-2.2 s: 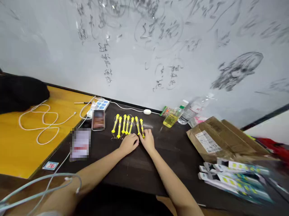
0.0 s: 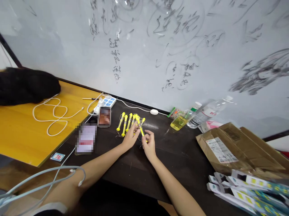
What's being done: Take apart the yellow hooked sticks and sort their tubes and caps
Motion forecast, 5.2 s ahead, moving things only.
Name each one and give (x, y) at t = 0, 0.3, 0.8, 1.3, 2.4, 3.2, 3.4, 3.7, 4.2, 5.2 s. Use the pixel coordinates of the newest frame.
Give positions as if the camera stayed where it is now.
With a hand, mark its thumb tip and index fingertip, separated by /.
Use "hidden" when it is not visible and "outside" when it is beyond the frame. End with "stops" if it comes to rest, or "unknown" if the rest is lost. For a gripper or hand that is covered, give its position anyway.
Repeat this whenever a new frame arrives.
yellow hooked stick with clear tube: (140, 127) (134, 138) (141, 143) (140, 141) (140, 141) (138, 140) (137, 139) (138, 139) stops
small yellow cap nut: hidden hidden hidden hidden hidden hidden hidden (145, 140) (149, 139) (158, 138)
metal hanging loop: hidden hidden (149, 149) (145, 147) (144, 147) (141, 144) (140, 145) (140, 145) (140, 146) (143, 146)
yellow tube end cap: (137, 118) (139, 124) (147, 143) (144, 141) (144, 141) (142, 139) (141, 138) (142, 140) stops
left hand: (139, 130)/(138, 121) (139, 129)/(140, 126) (147, 146)/(146, 144) (144, 144)/(145, 142) (143, 144)/(143, 142) (142, 141)/(141, 141) (142, 141)/(140, 141) (142, 142)/(140, 142) stops
right hand: (143, 137)/(144, 132) (138, 145)/(139, 145) (148, 137)/(150, 144) (146, 137)/(148, 144) (146, 137)/(148, 144) (141, 146)/(143, 145) (137, 146)/(143, 146) (145, 142)/(146, 142) (156, 139)/(156, 139) (156, 136)/(155, 135)

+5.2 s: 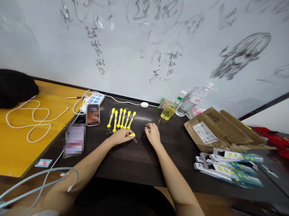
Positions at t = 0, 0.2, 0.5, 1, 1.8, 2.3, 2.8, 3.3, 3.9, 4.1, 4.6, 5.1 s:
yellow hooked stick with clear tube: (129, 136) (129, 133) (128, 131) (129, 131) (120, 144) (121, 144) (122, 144) (124, 146) (126, 147) (126, 147) (122, 142) (122, 142)
metal hanging loop: (135, 140) (134, 137) hidden hidden hidden hidden hidden hidden hidden hidden (138, 132) (142, 139)
yellow tube end cap: (133, 135) (133, 131) (133, 129) (134, 129) (135, 128) (136, 130) (136, 128) (136, 128) (135, 127) (135, 127) (129, 123) (129, 124)
left hand: (133, 137)/(133, 136) (133, 134)/(133, 132) (132, 132)/(133, 129) (133, 132)/(135, 130) (135, 129)/(135, 129) (135, 130)/(134, 133) (136, 129)/(134, 130) (136, 129)/(135, 131) (136, 130)/(135, 130) (136, 130)/(135, 130) (129, 123)/(128, 125) (129, 124)/(128, 124)
right hand: (147, 128)/(146, 127) (138, 131)/(138, 133) (135, 133)/(136, 134) (135, 133)/(134, 135) (137, 132)/(135, 134) (135, 133)/(136, 135) (135, 130)/(135, 136) (135, 131)/(134, 136) (136, 131)/(134, 136) (136, 131)/(134, 136) (140, 130)/(140, 135) (144, 133)/(146, 137)

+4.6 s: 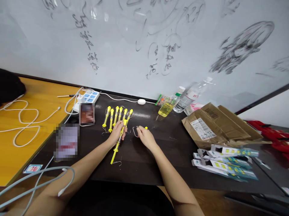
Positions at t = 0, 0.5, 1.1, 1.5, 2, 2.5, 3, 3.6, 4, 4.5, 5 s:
yellow hooked stick with clear tube: (119, 142) (119, 142) (118, 142) (117, 141) (116, 142) (118, 142) (118, 143) (120, 142) (119, 143) (119, 143) (126, 135)
metal hanging loop: (135, 131) (139, 138) (139, 138) (139, 137) (145, 138) hidden hidden hidden hidden hidden hidden
yellow tube end cap: (125, 122) (126, 123) (131, 125) (131, 126) (132, 128) (133, 132) (133, 134) (135, 132) (136, 132) (138, 129) (138, 130)
left hand: (125, 122)/(124, 124) (126, 123)/(125, 123) (129, 126)/(131, 125) (130, 127)/(131, 127) (130, 128)/(131, 126) (133, 132)/(134, 134) (133, 135)/(132, 136) (133, 134)/(134, 135) (133, 134)/(133, 136) (133, 133)/(134, 134) (129, 138)/(130, 135)
right hand: (137, 129)/(138, 134) (142, 132)/(144, 135) (139, 129)/(137, 130) (139, 137)/(137, 134) (144, 133)/(142, 131) (136, 133)/(134, 129) (135, 134)/(133, 132) (137, 132)/(136, 130) (138, 131)/(137, 129) (142, 127)/(140, 127) (140, 128)/(139, 127)

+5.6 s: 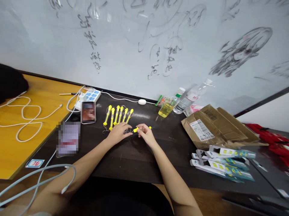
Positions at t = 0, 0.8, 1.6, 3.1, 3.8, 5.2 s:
left hand: (132, 134)/(132, 129) (133, 133)/(131, 133) (133, 133)/(131, 133) (132, 133)/(131, 133) (134, 137)/(131, 137) (133, 135)/(131, 135)

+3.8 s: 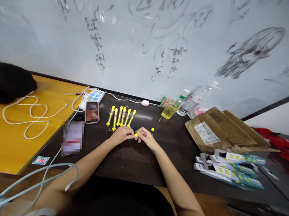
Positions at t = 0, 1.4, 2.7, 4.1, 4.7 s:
yellow tube end cap: (136, 135) (136, 133) (144, 130) (142, 134) (146, 134)
left hand: (137, 138)/(133, 138) (135, 136)/(133, 135) (133, 137)/(132, 135) (135, 132)/(134, 132) (140, 132)/(139, 131)
right hand: (137, 134)/(137, 133) (137, 134)/(138, 131) (144, 130)/(145, 130) (142, 135)/(142, 134) (144, 135)/(144, 133)

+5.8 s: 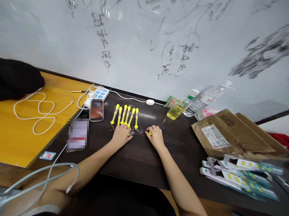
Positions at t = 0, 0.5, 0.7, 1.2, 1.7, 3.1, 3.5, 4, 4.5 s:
yellow hooked stick with clear tube: (131, 133) (135, 134) (134, 137) (141, 133) (146, 130) (150, 127) (151, 127) (147, 129) (149, 128)
left hand: (132, 136)/(129, 134) (136, 137)/(133, 135) (138, 140)/(135, 137) (137, 136)/(136, 137) (139, 133)/(138, 137) (139, 135)/(139, 134) (139, 135)/(137, 135) stops
right hand: (146, 132)/(146, 132) (144, 132)/(142, 130) (138, 135)/(137, 132) (152, 127)/(151, 127) (152, 126)/(152, 124) (153, 126)/(150, 123) (152, 127)/(151, 125) (147, 130)/(146, 127) (148, 129)/(147, 127)

